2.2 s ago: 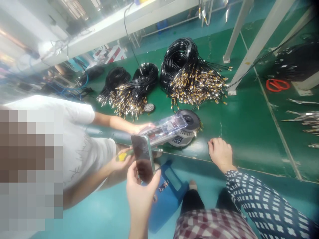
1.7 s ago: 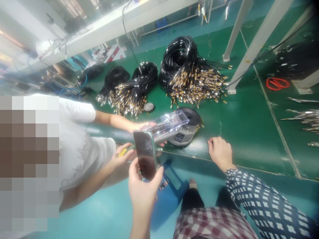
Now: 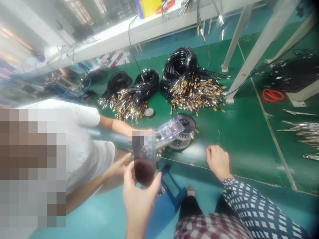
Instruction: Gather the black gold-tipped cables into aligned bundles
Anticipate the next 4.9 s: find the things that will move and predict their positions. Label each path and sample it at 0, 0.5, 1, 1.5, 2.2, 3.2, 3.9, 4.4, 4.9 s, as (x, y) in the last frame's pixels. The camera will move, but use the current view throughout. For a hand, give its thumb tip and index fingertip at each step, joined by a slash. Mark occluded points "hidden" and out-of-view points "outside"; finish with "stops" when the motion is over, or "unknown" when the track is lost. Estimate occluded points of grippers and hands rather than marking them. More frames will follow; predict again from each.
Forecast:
black smartphone: (144, 159) (143, 159) (140, 158) (140, 159) (140, 163) (129, 178) (119, 189) (117, 190) (116, 191)
left hand: (157, 171)/(140, 161) (155, 169)/(138, 159) (154, 168)/(137, 160) (153, 168)/(137, 161) (151, 172)/(135, 163) (140, 189)/(124, 179) (131, 199)/(115, 189) (129, 199)/(112, 191) (128, 201)/(111, 193)

